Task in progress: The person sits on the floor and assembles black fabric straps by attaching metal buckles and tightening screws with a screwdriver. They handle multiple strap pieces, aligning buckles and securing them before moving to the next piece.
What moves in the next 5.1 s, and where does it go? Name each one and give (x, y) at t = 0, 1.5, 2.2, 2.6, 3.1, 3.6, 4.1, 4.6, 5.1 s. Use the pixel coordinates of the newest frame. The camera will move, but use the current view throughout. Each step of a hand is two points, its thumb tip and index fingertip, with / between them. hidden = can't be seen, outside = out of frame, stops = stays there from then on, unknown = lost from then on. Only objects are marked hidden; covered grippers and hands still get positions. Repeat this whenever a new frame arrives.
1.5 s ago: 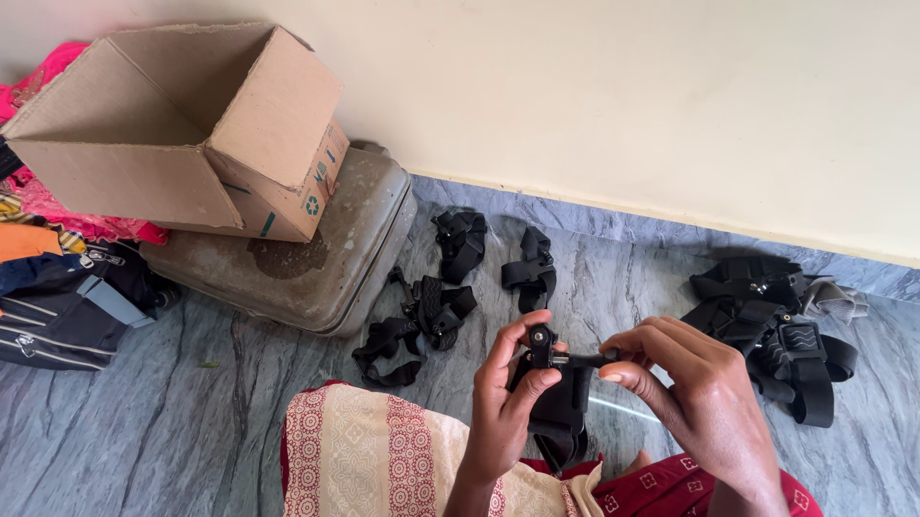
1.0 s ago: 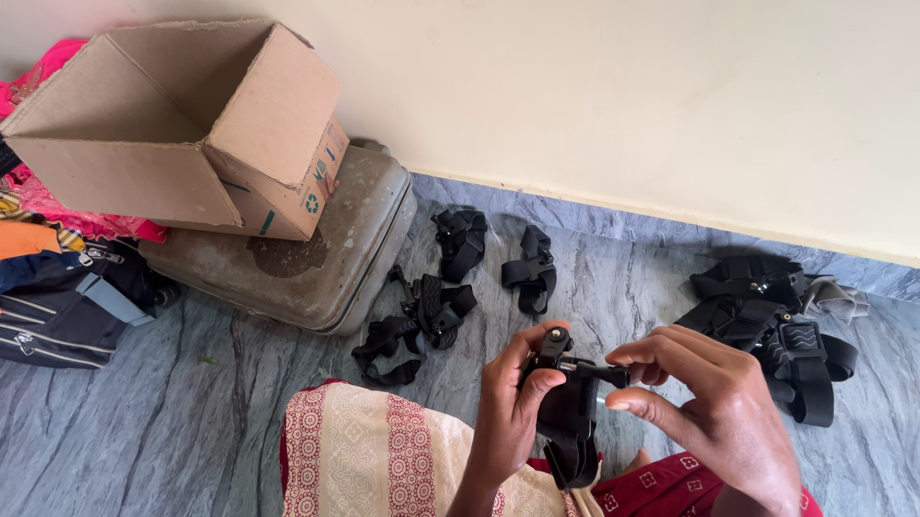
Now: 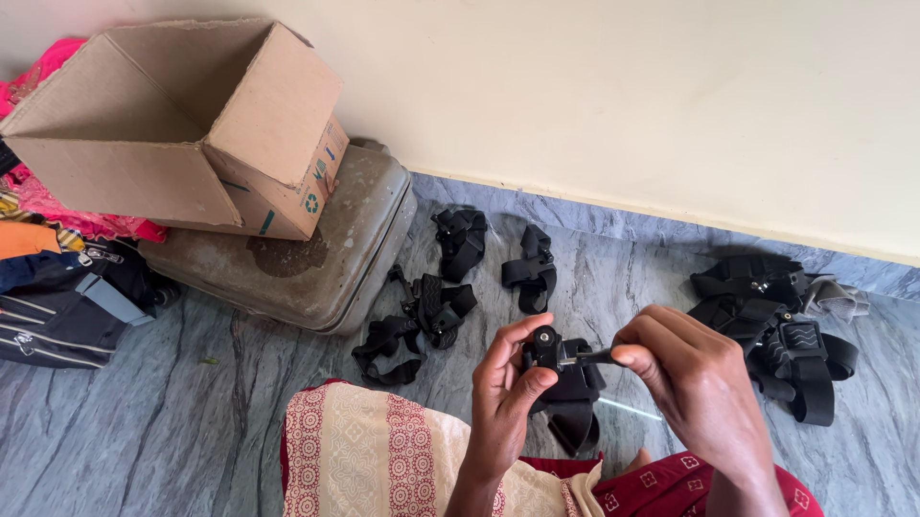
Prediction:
black head strap with camera mount: (565, 385) (563, 373) (504, 323) (483, 325) (477, 317) (471, 330) (487, 308) (484, 323) (481, 327)
left hand: (551, 366)/(547, 318) (551, 361)/(536, 314) (501, 304)/(503, 274) (467, 281)/(481, 263) (455, 267)/(468, 254) (453, 273)/(468, 266) (475, 283)/(482, 271) (472, 296)/(479, 281) (470, 299)/(479, 278)
right hand: (613, 357)/(625, 341) (587, 324)/(608, 316) (535, 305)/(534, 289) (509, 287)/(510, 275) (491, 267)/(501, 261) (476, 282)/(483, 267) (513, 288)/(519, 272) (501, 297)/(513, 297) (498, 299)/(510, 293)

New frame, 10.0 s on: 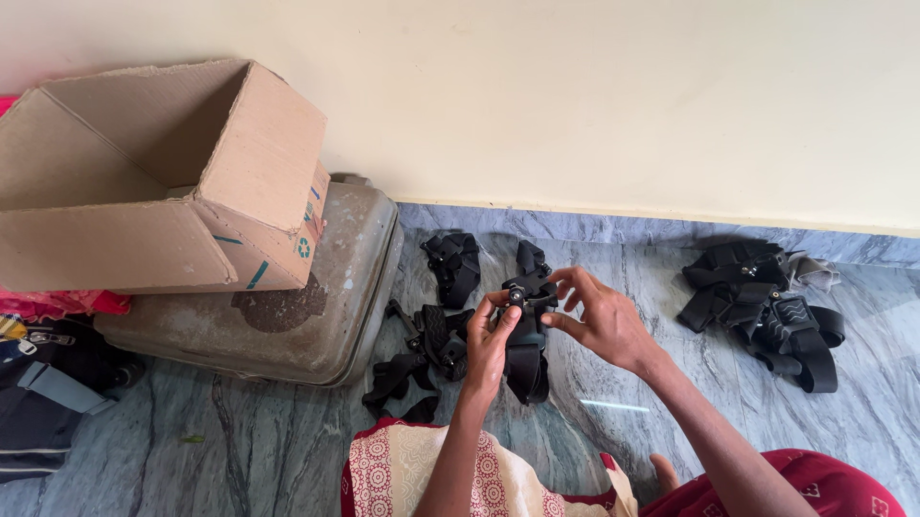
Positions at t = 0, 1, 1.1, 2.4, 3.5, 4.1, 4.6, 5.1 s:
black head strap with camera mount: (526, 336) (526, 336) (526, 335) (527, 337) (534, 336) (530, 340) (532, 338) (533, 316)
left hand: (519, 308)/(520, 300) (512, 304)/(515, 295) (511, 304)/(515, 295) (514, 306)/(519, 298) (536, 321)/(527, 302) (526, 316)/(523, 300) (532, 319)/(524, 303) (537, 324)/(529, 302)
right hand: (547, 312)/(557, 291) (543, 307)/(557, 294) (541, 311)/(556, 292) (545, 313)/(560, 300) (553, 297)/(570, 312) (547, 309)/(557, 298) (549, 307)/(561, 307) (556, 306)/(558, 289)

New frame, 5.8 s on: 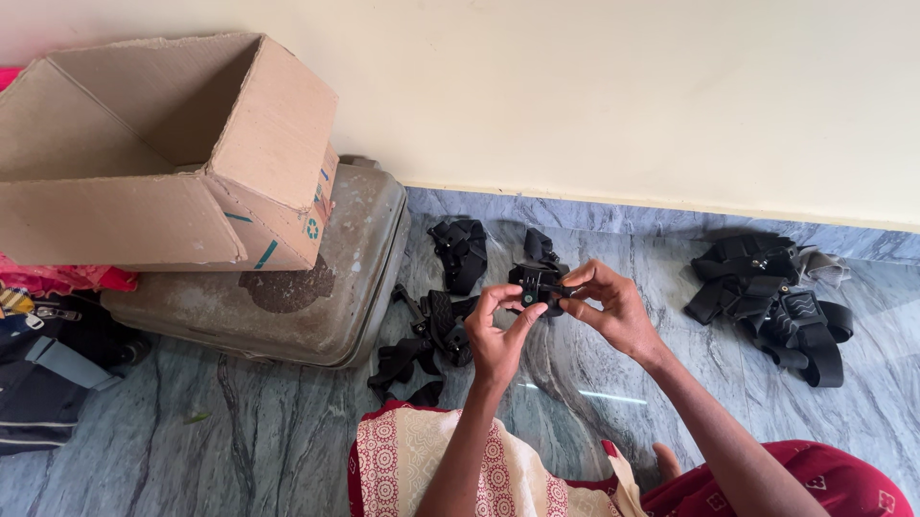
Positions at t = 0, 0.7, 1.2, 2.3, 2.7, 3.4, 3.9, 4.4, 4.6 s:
black head strap with camera mount: (536, 287) (529, 281) (557, 311) (666, 249) stops
black head strap with camera mount: (460, 251) (460, 251) (460, 251) (460, 251) (460, 251) (453, 249) (535, 265) (550, 286) (545, 298)
black elastic strap bundle: (448, 325) (448, 325) (448, 325) (448, 325) (445, 320) (523, 333) stops
left hand: (545, 307)/(521, 290) (536, 305)/(517, 292) (539, 309)/(520, 282) (408, 289)/(404, 284) (481, 346)/(462, 317) (478, 291)/(469, 279) (519, 266)/(499, 222) (523, 293)/(522, 259) (538, 318)/(539, 290)
right hand: (565, 305)/(567, 290) (557, 312)/(562, 298) (573, 293)/(574, 281) (616, 270)/(608, 265) (611, 264)/(603, 260) (582, 372)/(564, 323) (547, 322)/(563, 270) (575, 270)/(553, 282) (572, 270)/(544, 289)

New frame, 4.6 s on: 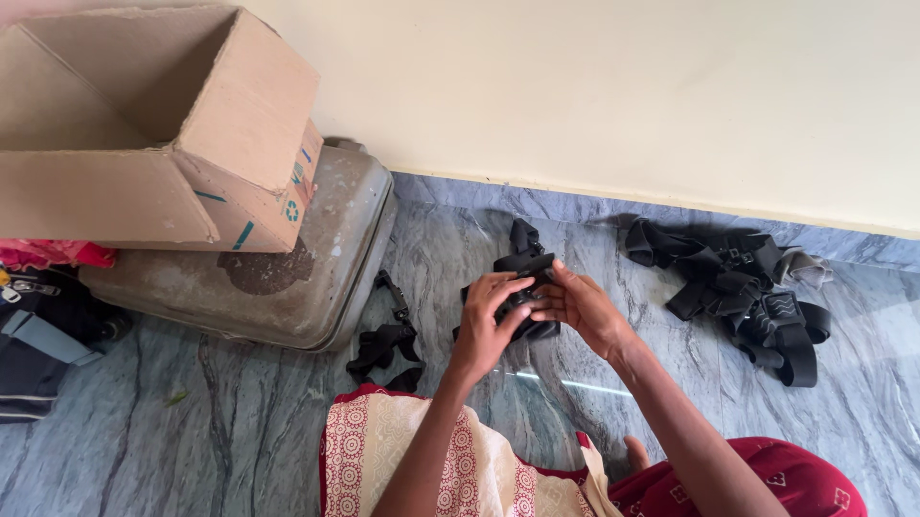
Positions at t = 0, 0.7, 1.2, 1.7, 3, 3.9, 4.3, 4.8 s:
black head strap with camera mount: (526, 284) (523, 326) (514, 311) (509, 306) (508, 314) stops
left hand: (524, 308)/(526, 279) (506, 287)/(510, 271) (523, 301)/(516, 275) (513, 299)/(509, 277) stops
right hand: (561, 261)/(532, 280) (534, 298)/(529, 282) (537, 280)/(546, 291) (535, 293)/(543, 281) (561, 272)/(548, 259) (545, 287)/(537, 278) (541, 300)/(533, 286) (546, 296)/(542, 270)

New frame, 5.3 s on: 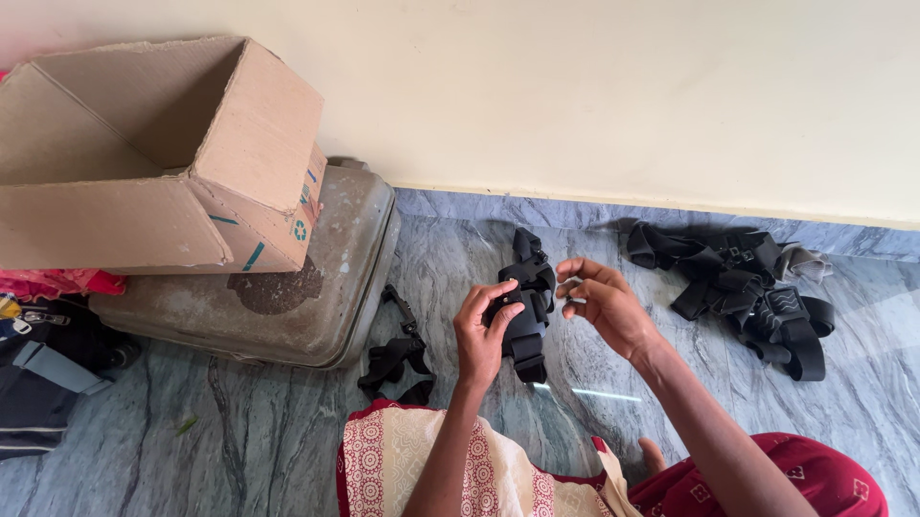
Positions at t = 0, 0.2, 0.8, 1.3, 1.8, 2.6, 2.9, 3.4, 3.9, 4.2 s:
black head strap with camera mount: (523, 320) (527, 318) (550, 368) stops
black elastic strap bundle: hidden hidden (487, 327) (497, 310) (521, 299) (436, 230) stops
black strap with buckle: (528, 256) (528, 256) (528, 256) (528, 256) (528, 256) (528, 256) (534, 267) (430, 252) (442, 249) (442, 249)
black thumbscrew: (571, 296) (580, 331) (568, 323) (563, 318) (585, 336) (585, 312) stops
left hand: (521, 305)/(514, 283) (530, 310)/(517, 275) (554, 341)/(557, 324) (505, 340)/(510, 332) (509, 299)/(508, 281) (523, 280)/(524, 249) (521, 293)/(515, 275) (433, 279)/(415, 258) (440, 322)/(429, 302) (406, 340)/(398, 312)
right hand: (575, 289)/(558, 274) (556, 293)/(541, 282) (579, 295)/(574, 295) (576, 320)/(567, 310) (560, 311)/(554, 293) (598, 354)/(589, 307) (602, 360)/(587, 308) (589, 357)/(577, 304) (580, 336)/(568, 290) (577, 330)/(568, 295)

